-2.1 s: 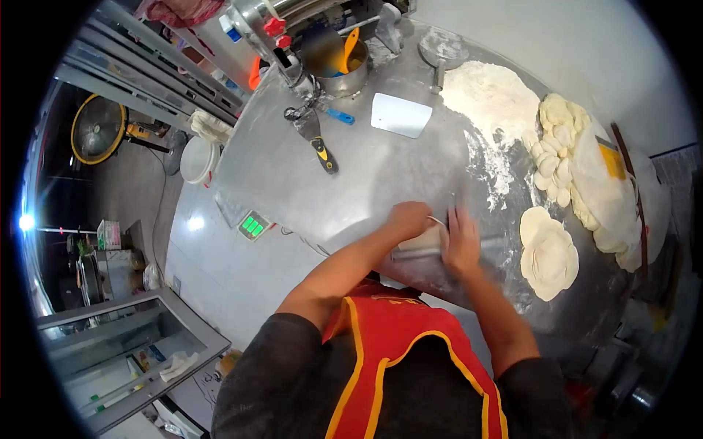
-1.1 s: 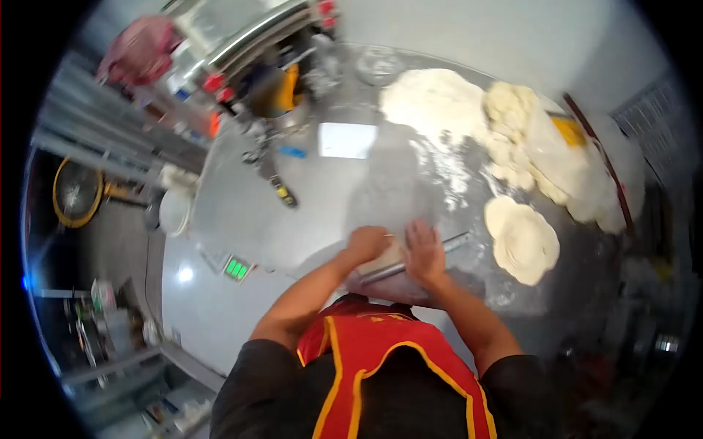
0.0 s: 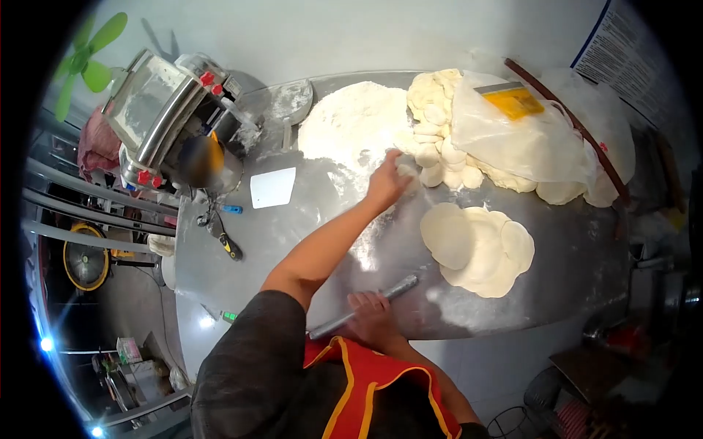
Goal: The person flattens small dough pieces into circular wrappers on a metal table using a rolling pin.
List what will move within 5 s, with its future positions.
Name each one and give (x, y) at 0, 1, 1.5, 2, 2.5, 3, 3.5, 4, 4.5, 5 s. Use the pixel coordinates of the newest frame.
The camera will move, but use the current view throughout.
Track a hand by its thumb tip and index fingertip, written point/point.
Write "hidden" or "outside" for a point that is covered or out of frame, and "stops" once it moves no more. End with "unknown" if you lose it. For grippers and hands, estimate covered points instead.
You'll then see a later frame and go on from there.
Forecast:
metal rolling pin: (364, 307) (362, 307) (359, 308) (343, 266) (338, 261) (353, 299) (365, 274) (356, 267) (359, 269) (352, 269)
round dough wrapper: (406, 171) (369, 235) (351, 266) (344, 264) (344, 254) (356, 252) (353, 265) (353, 271) (346, 282) (342, 274)
left hand: (410, 178)/(401, 164) (365, 247)/(360, 221) (337, 273)/(337, 258) (317, 254)/(302, 232) (319, 258)/(304, 234) (343, 242)/(337, 230) (344, 262)/(342, 258) (344, 264)/(341, 264) (340, 264)/(337, 264) (331, 262)/(328, 262)
right hand: (349, 320)/(353, 297) (351, 319)/(352, 298) (376, 309)/(372, 295) (364, 252)/(368, 228) (358, 259)/(359, 233) (375, 306)/(371, 292) (353, 242)/(360, 223) (345, 241)/(352, 221) (341, 240)/(348, 219) (333, 244)/(340, 221)

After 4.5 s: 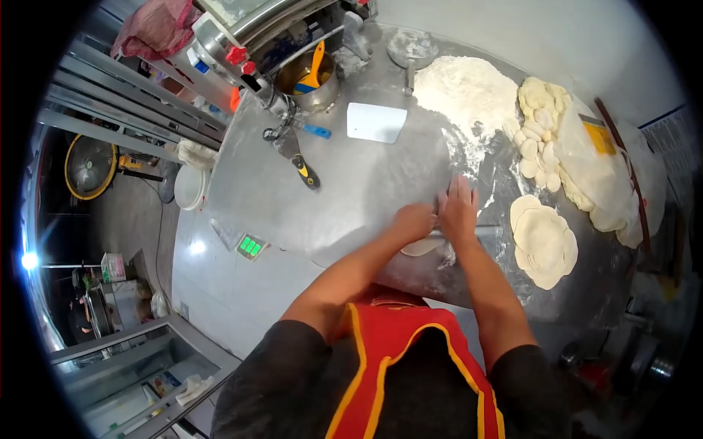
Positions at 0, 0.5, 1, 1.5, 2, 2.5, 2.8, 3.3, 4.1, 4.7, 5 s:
metal rolling pin: (451, 232) (446, 230) (446, 227) (444, 226) (447, 229) (451, 272) (458, 271) (447, 272) (445, 274) (435, 273) (424, 246)
round dough wrapper: (423, 240) (423, 232) (419, 230) (420, 233) (415, 231) (518, 223) stops
round dough wrapper: hidden hidden hidden hidden hidden hidden (526, 140) (480, 141) (451, 189) (425, 227) (427, 235)
left hand: (436, 221)/(427, 220) (429, 217)/(420, 216) (431, 219)/(423, 220) (430, 219)/(421, 220) (422, 225)/(414, 222) (527, 183)/(524, 174) (528, 149)/(532, 138) (477, 150)/(484, 139) (444, 220)/(446, 193) (419, 229)/(422, 215) (394, 253)/(391, 228)
right hand: (441, 199)/(455, 180) (433, 199)/(446, 180) (433, 197)/(443, 177) (429, 199)/(439, 179) (428, 204)/(439, 185) (438, 283)/(449, 263) (439, 283)/(449, 263) (440, 283)/(446, 264) (439, 283)/(446, 263) (458, 276)/(457, 260) (449, 257)/(456, 237)

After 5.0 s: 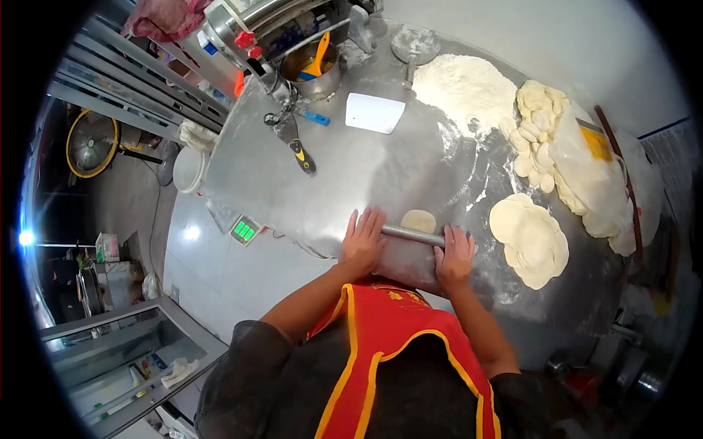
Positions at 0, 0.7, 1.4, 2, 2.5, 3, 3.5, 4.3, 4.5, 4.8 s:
metal rolling pin: (413, 235) (424, 199) (432, 260) (428, 255) (425, 255) (423, 253) (424, 250) (428, 215) (422, 254) (429, 216)
round dough wrapper: (417, 224) (424, 201) (417, 204) (414, 225) (407, 223) (401, 220) (400, 222) (404, 219) (388, 220) (395, 225)
left hand: (384, 240)/(381, 215) (407, 185)/(399, 157) (409, 196)/(408, 190) (414, 209)/(407, 208) (409, 204)/(405, 201) (398, 200)/(393, 199) (398, 203)/(393, 206) (411, 205)/(403, 204) (386, 204)/(383, 203) (408, 207)/(398, 208)
right hand: (438, 248)/(445, 228) (445, 200)/(460, 178) (439, 272)/(450, 252) (429, 249)/(441, 230) (425, 242)/(439, 224) (423, 247)/(433, 226) (421, 245)/(433, 223) (418, 182)/(431, 162) (418, 247)/(428, 226) (414, 183)/(429, 166)

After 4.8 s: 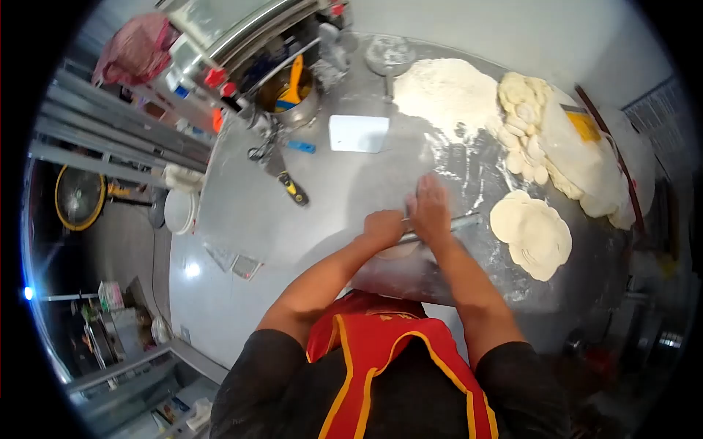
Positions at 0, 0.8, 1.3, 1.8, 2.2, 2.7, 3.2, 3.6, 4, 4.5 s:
metal rolling pin: (431, 230) (449, 270) (436, 274) (436, 276) (435, 275) (419, 266) (400, 220) (397, 222) (397, 230) (394, 223)
round dough wrapper: (398, 244) (504, 221) stops
round dough wrapper: hidden (520, 158) hidden hidden hidden (396, 241) (392, 223) (393, 227) (395, 230) (393, 224)
left hand: (408, 224)/(398, 227) (522, 169)/(525, 160) (454, 213)/(467, 197) (441, 232)/(443, 206) (450, 229)/(450, 199) (386, 233)/(383, 220) (374, 202)/(359, 177) (377, 210)/(358, 183) (383, 241)/(385, 220) (392, 255)/(396, 236)
right hand: (410, 199)/(423, 180) (427, 286)/(433, 266) (426, 285)/(431, 265) (426, 286)/(432, 265) (425, 287)/(432, 266) (433, 271)/(435, 258) (423, 203)/(431, 179) (418, 213)/(428, 187) (415, 225)/(423, 203) (415, 214)/(422, 193)

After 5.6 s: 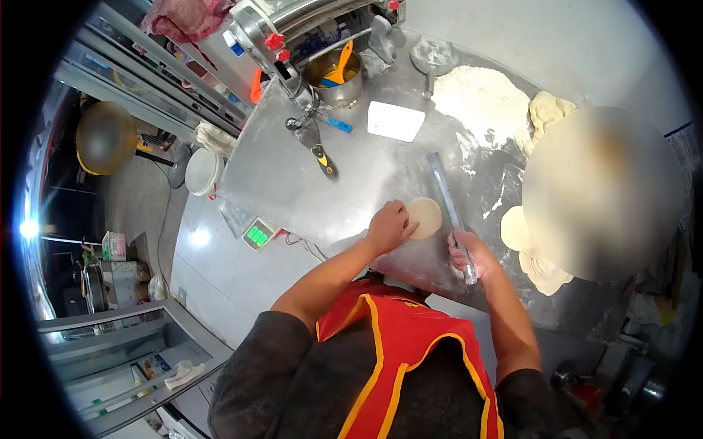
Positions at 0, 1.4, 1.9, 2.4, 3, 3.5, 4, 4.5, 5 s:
metal rolling pin: (451, 217) (444, 258) (440, 217) (439, 227) (433, 251) stops
round dough wrapper: (422, 218) (432, 222) (422, 215) (420, 217) (415, 223) (409, 222) (406, 227) (405, 231) (391, 233)
left hand: (411, 226)/(407, 219) (426, 245)/(439, 233) (431, 199)/(426, 192) (422, 202)/(416, 199) (410, 210)/(405, 213) (406, 208)/(402, 212) (406, 212)/(401, 212) (404, 217)/(402, 214) (394, 214)/(392, 214)
right hand: (454, 227)/(455, 245) (450, 265)/(457, 248) (437, 196)/(448, 182) (433, 208)/(444, 189) (432, 239)/(442, 219) (433, 242)/(443, 218) (433, 242)/(441, 218) (431, 244)/(438, 221) (430, 247)/(438, 223)

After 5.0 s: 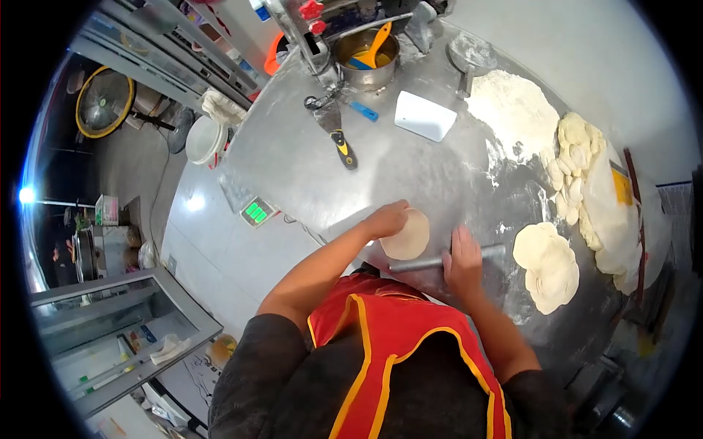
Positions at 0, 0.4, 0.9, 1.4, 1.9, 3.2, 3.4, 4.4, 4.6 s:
metal rolling pin: (447, 259) (449, 266) (465, 270) (460, 271) (454, 269) (454, 271) (458, 268) (446, 268) (454, 236)
round dough wrapper: (405, 234) (415, 243) (540, 249) stops
round dough wrapper: hidden hidden (562, 205) (565, 205) (512, 153) (452, 228) (449, 250) (432, 240) (430, 231)
left hand: (411, 216)/(408, 214) (437, 232)/(429, 226) (564, 210)/(561, 197) (562, 210)/(561, 199) (505, 157)/(510, 146) (446, 226)/(451, 212) (444, 248)/(445, 234) (428, 225)/(422, 220) (437, 225)/(428, 221)
right hand: (444, 256)/(457, 232) (444, 265)/(458, 242) (448, 278)/(462, 260) (443, 278)/(458, 260) (444, 278)/(458, 260) (457, 278)/(461, 264) (453, 266)/(469, 246) (450, 259)/(460, 236) (447, 206)/(458, 187)

